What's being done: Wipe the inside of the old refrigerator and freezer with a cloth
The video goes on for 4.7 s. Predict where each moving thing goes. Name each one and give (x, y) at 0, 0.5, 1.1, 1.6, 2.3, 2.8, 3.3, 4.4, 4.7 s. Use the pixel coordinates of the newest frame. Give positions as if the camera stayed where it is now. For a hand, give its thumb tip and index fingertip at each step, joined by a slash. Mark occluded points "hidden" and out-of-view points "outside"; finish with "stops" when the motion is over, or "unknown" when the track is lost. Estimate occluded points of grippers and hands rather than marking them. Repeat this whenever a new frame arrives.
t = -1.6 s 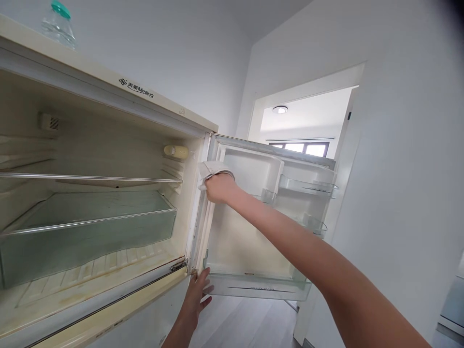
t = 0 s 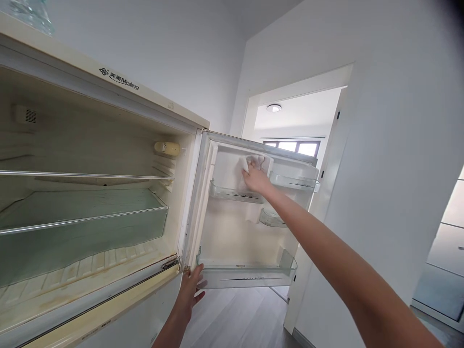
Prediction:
white cloth: (254, 164) (231, 162) (240, 177) (226, 185) (235, 180) (222, 183) (287, 175) (237, 190) (224, 203)
right hand: (244, 169)/(245, 163) (222, 175)/(217, 165) (230, 177)/(230, 173) (220, 182)/(223, 185) (243, 171)/(248, 177) (224, 175)/(235, 185) (315, 163)/(303, 164) (213, 204)/(212, 186) (217, 220)/(211, 207)

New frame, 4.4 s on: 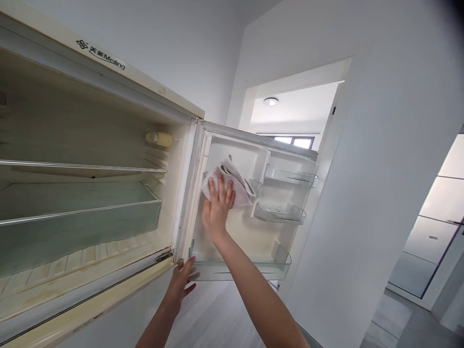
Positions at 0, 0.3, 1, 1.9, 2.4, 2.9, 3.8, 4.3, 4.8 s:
white cloth: (232, 183) (219, 196) (209, 202) (303, 202) (282, 159) (291, 159) (282, 158) (303, 171) (295, 174)
right hand: (207, 197)/(207, 179) (211, 212)/(205, 200) (217, 196)/(222, 184) (311, 206)/(323, 190) (276, 160)/(272, 157) (299, 150)/(295, 146) (291, 166)/(279, 165) (301, 172)/(298, 173) (283, 170)/(287, 172)

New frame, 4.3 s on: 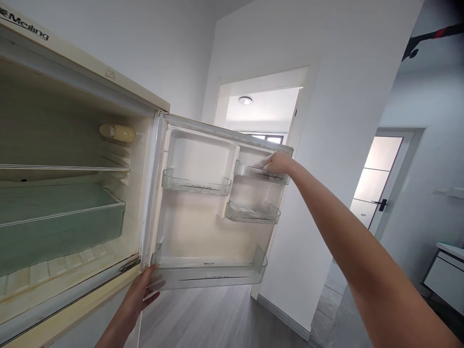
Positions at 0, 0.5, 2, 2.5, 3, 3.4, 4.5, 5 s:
white cloth: (267, 167) (259, 170) (326, 145) (298, 177) (302, 179) (303, 160) (254, 190) (259, 188)
refrigerator door with clear shelves: (218, 203) (218, 203) (216, 205) (216, 205) (216, 212) (216, 212) (219, 207) (221, 209)
right hand: (265, 168)/(263, 169) (248, 167)/(252, 168) (350, 139)/(365, 142) (308, 164)/(301, 164) (318, 165)/(314, 172) (303, 166)/(299, 161) (260, 192)/(255, 187) unknown

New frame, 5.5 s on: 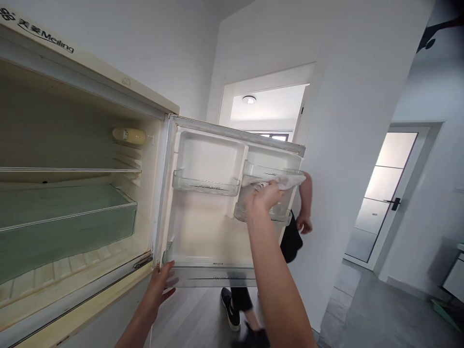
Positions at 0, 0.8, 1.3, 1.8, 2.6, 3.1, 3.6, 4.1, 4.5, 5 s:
white cloth: (274, 184) (302, 207) (280, 198) (261, 191) (252, 190) (303, 199) (252, 193) (250, 201) (288, 204) (266, 191)
refrigerator door with clear shelves: (230, 204) (227, 202) (219, 197) (214, 192) (225, 211) stops
right hand: (270, 180)/(282, 173) (304, 204)/(310, 200) unknown

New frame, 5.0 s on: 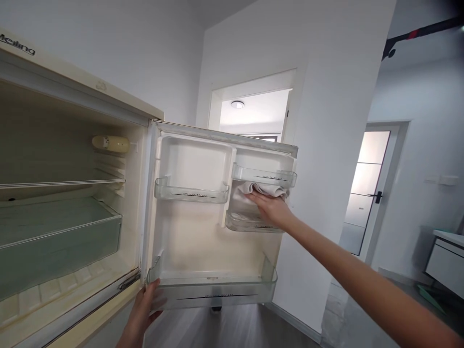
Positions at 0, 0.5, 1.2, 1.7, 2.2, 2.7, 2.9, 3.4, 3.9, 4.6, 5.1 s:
white cloth: (257, 194) (257, 204) (266, 205) (248, 212) (297, 213) (300, 225) (298, 228) (232, 227) (245, 241) (265, 262) (215, 248)
refrigerator door with clear shelves: (220, 215) (218, 209) (219, 209) (221, 210) (220, 211) (220, 210) (222, 213) (220, 215) (217, 218) (219, 220) (224, 225)
left hand: (159, 271)/(156, 279) (161, 275)/(157, 277) (159, 275)/(154, 280) (158, 275)/(155, 281) (156, 275)/(153, 280) (156, 278)/(155, 281) (155, 276)/(155, 281) (156, 276)/(156, 279) (152, 278)/(153, 281) stops
right hand: (261, 202)/(244, 195) (263, 211)/(252, 210) (273, 210)/(267, 211) (255, 213)/(249, 217) (322, 211)/(318, 204) (303, 235)/(307, 224) (283, 240)/(287, 226) (216, 248)/(212, 231) unknown

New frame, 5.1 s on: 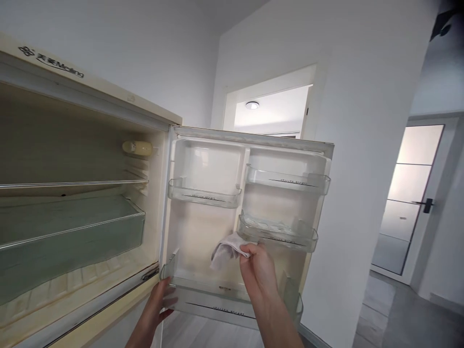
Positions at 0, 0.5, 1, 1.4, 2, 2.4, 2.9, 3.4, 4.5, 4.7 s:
white cloth: (229, 250) (215, 244) (202, 220) (217, 221) (203, 237) (216, 218) (227, 246) (257, 245) (247, 255) (225, 247)
refrigerator door with clear shelves: (238, 228) (240, 229) (243, 230) (243, 227) (243, 224) (242, 217) (242, 213) stops
left hand: (168, 272)/(169, 281) (166, 275)/(169, 281) (165, 277)/(168, 282) (167, 276)/(169, 282) (168, 276)/(169, 281) (171, 275)/(172, 280) (174, 273)/(175, 278) (177, 272)/(175, 277) stops
right hand: (243, 248)/(251, 242) (204, 259)/(225, 235) (183, 235)/(173, 218) (193, 223)/(190, 206) (184, 251)/(180, 231) (199, 229)/(196, 210) (217, 263)/(204, 254) (254, 243)/(244, 231) (243, 268)/(231, 268) (220, 256)/(207, 254)

